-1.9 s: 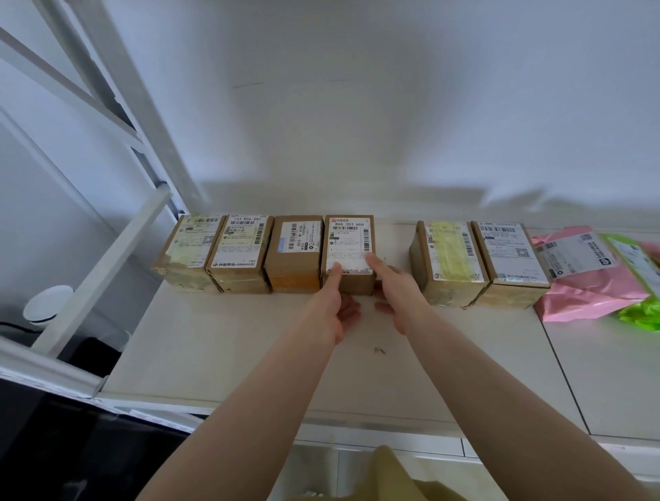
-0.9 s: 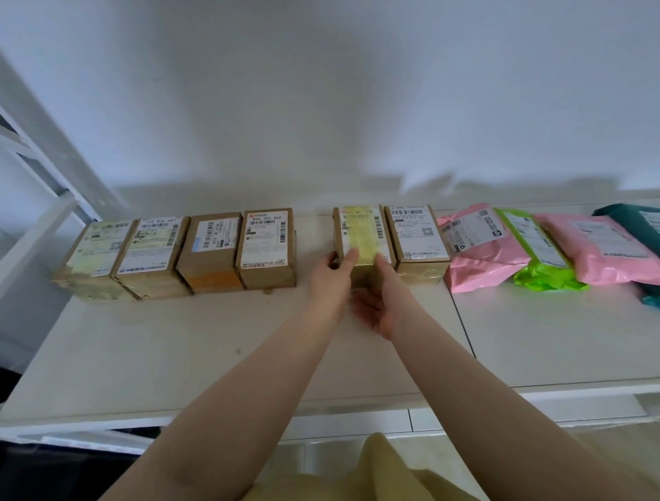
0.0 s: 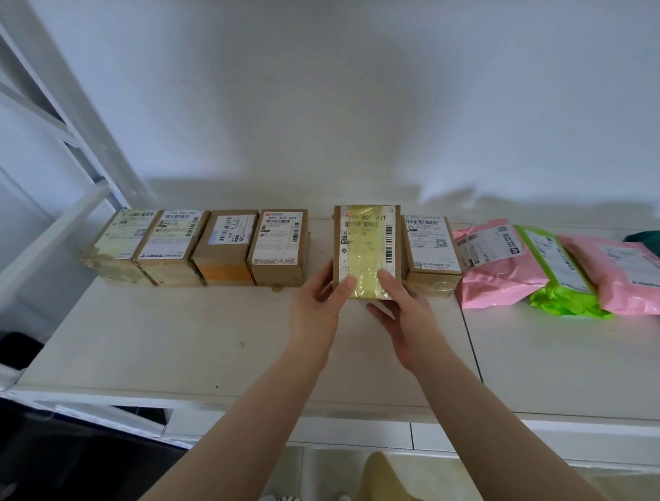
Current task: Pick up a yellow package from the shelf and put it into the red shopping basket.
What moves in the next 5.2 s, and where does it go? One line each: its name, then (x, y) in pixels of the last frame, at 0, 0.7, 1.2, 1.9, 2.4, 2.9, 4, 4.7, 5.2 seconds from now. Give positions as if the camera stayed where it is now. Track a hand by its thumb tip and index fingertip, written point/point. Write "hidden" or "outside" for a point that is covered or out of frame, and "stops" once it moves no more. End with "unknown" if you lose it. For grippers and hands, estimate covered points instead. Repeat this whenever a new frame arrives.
cardboard box with yellow tape: (367, 251) (359, 250) (382, 277) outside outside outside outside outside outside
left hand: (354, 279)/(347, 259) (344, 279)/(331, 256) (357, 303)/(350, 275) outside outside outside outside outside outside
right hand: (378, 274)/(374, 268) (369, 276)/(364, 269) (391, 307)/(392, 280) outside outside outside outside outside outside

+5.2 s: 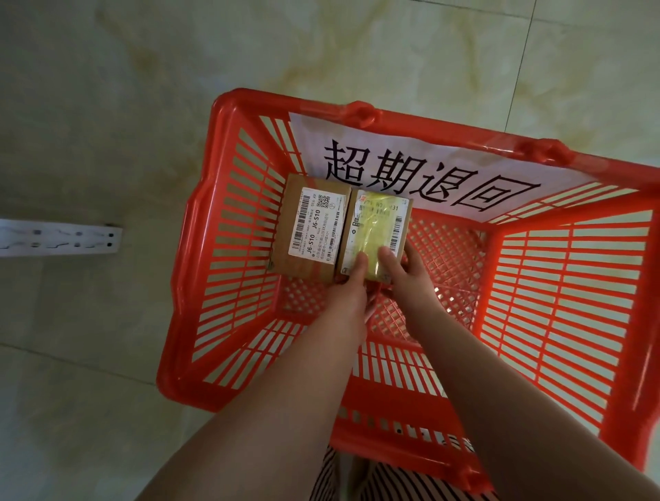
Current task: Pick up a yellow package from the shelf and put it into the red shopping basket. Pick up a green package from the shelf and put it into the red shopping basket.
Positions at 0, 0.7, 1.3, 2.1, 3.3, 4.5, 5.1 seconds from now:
cardboard box with yellow tape: (375, 234) (375, 375) hidden hidden hidden hidden hidden
left hand: (370, 255)/(369, 273) outside/(183, 475) unknown
right hand: (380, 250)/(397, 236) outside unknown

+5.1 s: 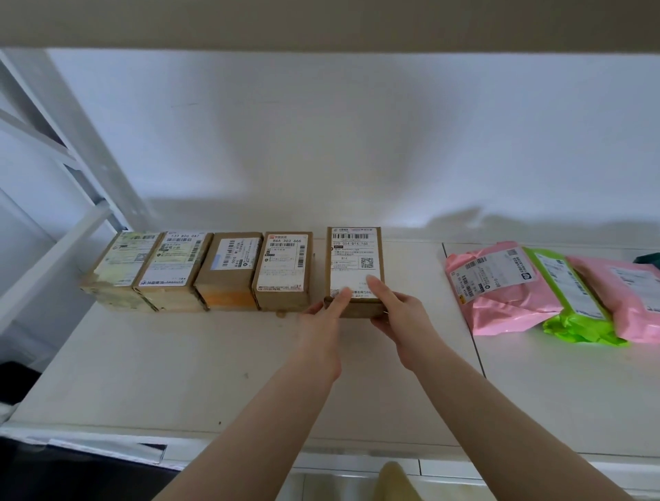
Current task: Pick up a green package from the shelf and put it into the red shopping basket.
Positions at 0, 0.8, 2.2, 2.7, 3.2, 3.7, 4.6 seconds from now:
cardboard box with white QR label: (355, 270) (337, 268) stops
crumpled pink mailer bag: (501, 287) (501, 287) (509, 285) (484, 289) (462, 284) (450, 298) (473, 298)
left hand: (351, 289)/(330, 296) (336, 277)/(338, 299) (434, 281)/(430, 313) (490, 284)/(486, 300) (462, 299)/(442, 289) (441, 293)/(441, 266) (477, 278)/(462, 271)
right hand: (367, 279)/(363, 288) (349, 273)/(353, 273) (470, 255)/(470, 265) (525, 272)/(530, 268) (505, 295)/(519, 280) (521, 288)/(508, 269) (584, 318)/(556, 295)

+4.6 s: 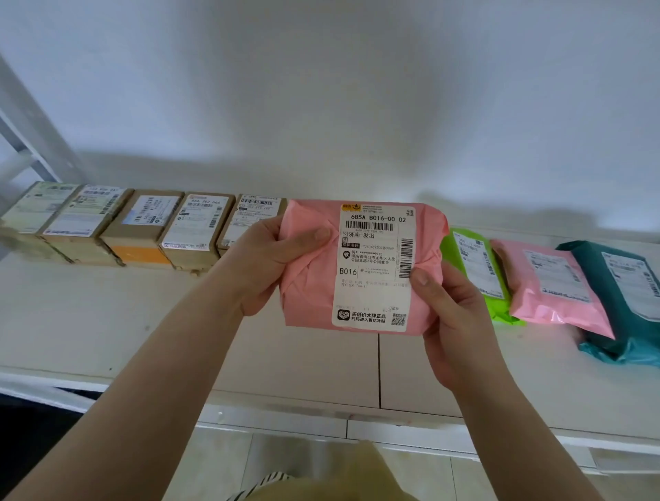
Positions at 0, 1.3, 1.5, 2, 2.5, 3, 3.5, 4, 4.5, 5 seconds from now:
crumpled pink mailer bag: (362, 265) (336, 232) (323, 240) (317, 242) (319, 240) (312, 239) stops
green mailer bag: (476, 273) (476, 273) (476, 273) (476, 273) (476, 273) (476, 273) (476, 273) (476, 273) (465, 268) (427, 255)
left hand: (326, 236)/(332, 233) (314, 250)/(309, 245) (306, 256)/(302, 256) (302, 265)/(303, 271) (306, 264)/(310, 273) (304, 248)/(323, 276) (311, 249)/(330, 279) (394, 259)/(398, 291) (476, 277)/(438, 281) (419, 272)/(397, 270)
right hand: (415, 280)/(402, 258) (368, 240)/(368, 237) (341, 250)/(346, 244) (335, 246)/(340, 245) (338, 239)/(343, 240) (327, 239)/(330, 242) (327, 240)/(331, 242) (430, 277)/(415, 292) (488, 291)/(460, 305) (464, 283)/(458, 307)

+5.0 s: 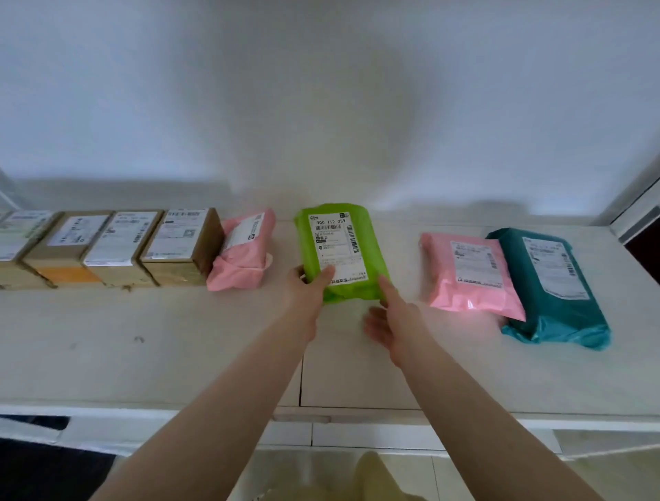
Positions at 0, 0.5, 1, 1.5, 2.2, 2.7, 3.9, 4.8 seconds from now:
green mailer bag: (340, 252) (353, 265) (347, 268) (389, 345) outside outside outside outside
left hand: (334, 269)/(319, 270) (330, 284)/(327, 278) (314, 285)/(313, 279) (342, 361)/(347, 341) outside outside outside outside
right hand: (376, 276)/(373, 300) (374, 268)/(367, 265) (371, 280)/(361, 269) (416, 381)/(406, 353) outside outside outside outside

